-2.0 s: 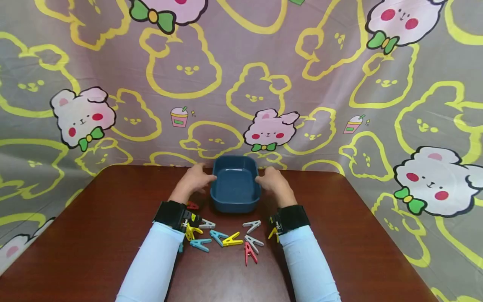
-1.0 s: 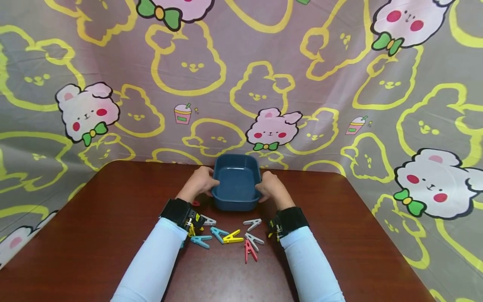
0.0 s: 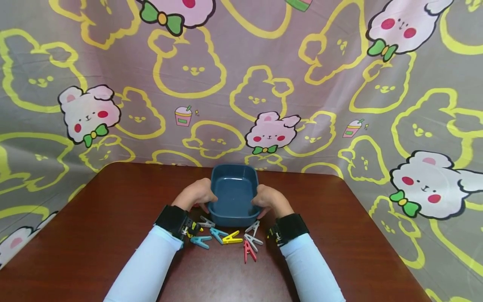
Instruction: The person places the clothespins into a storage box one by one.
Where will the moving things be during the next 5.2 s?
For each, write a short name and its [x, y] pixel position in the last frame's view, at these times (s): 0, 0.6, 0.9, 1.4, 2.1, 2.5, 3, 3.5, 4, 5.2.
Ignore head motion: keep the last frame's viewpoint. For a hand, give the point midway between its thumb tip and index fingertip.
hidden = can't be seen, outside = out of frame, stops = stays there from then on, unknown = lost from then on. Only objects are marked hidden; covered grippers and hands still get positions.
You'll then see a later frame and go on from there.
yellow clothespin: hidden hidden hidden [182, 201] [182, 201] [182, 201] [182, 200] [182, 198] [194, 175] [231, 196]
left hand: [213, 195] [213, 196] [214, 199] [197, 179] [185, 199] [185, 199] [184, 197] [183, 197] [194, 173] [232, 195]
right hand: [253, 200] [257, 191] stops

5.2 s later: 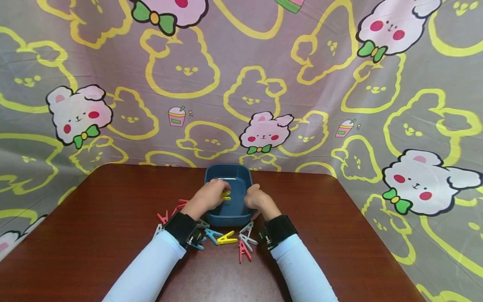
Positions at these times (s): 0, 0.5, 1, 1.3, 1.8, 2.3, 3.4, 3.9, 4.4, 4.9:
red clothespin: [183, 202] [183, 202] [183, 202] [183, 202] [183, 202] [189, 203] [190, 198] [198, 181] [223, 188] [225, 201]
left hand: [226, 195] [225, 188] [193, 182] [194, 190] [190, 198] [188, 204] [189, 201] [199, 183] [224, 192] [226, 206]

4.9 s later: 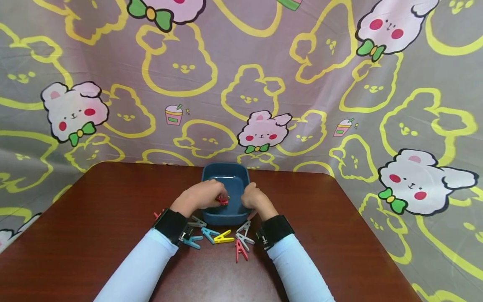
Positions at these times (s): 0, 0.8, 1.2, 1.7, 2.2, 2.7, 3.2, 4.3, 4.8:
red clothespin: [158, 215] [158, 215] hidden hidden hidden [159, 208] [161, 206] [179, 183] [202, 179]
left hand: [223, 205] [220, 203] [214, 187] [164, 208] [161, 213] [164, 208] [165, 203] [178, 184] [202, 182]

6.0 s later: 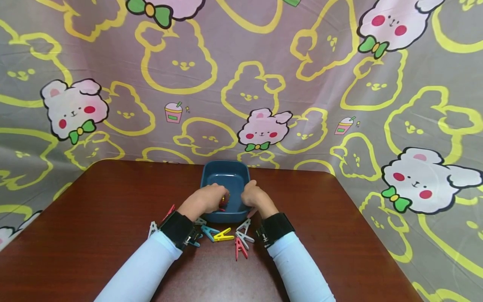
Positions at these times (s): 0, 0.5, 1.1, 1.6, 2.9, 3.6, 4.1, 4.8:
red clothespin: [171, 210] [171, 210] [171, 210] [171, 210] [171, 211] [176, 204] [176, 202] [192, 175]
left hand: [223, 207] [224, 206] [213, 185] [184, 183] [175, 206] [178, 204] [178, 202] [192, 177]

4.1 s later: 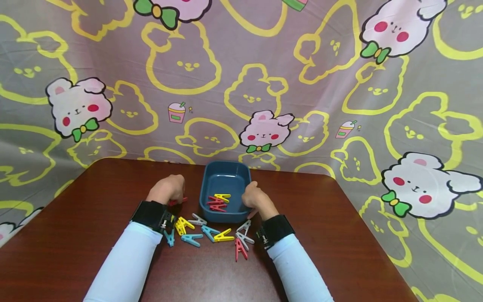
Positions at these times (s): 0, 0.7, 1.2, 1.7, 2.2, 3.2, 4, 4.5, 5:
red clothespin: [177, 201] [194, 174] [218, 179] [231, 199] [235, 207] stops
gray clothespin: [155, 228] [155, 228] [155, 228] [155, 228] [155, 228] [155, 228] [155, 228] [155, 228] [163, 215]
left hand: [180, 202] [194, 177] [218, 180] [232, 202] [234, 209] [224, 197] unknown

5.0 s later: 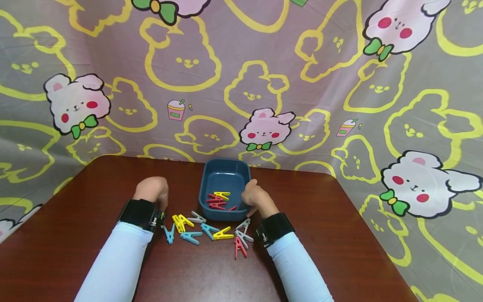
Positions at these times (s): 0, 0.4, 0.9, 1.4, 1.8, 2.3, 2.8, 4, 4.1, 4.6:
gray clothespin: [163, 213] [169, 204] [172, 201] [176, 198] [178, 195] [187, 175] [229, 179] [234, 204] stops
left hand: [161, 207] [173, 194] [170, 208] [169, 208] [171, 203] [184, 179] [225, 182] [233, 201] [233, 200] [217, 187]

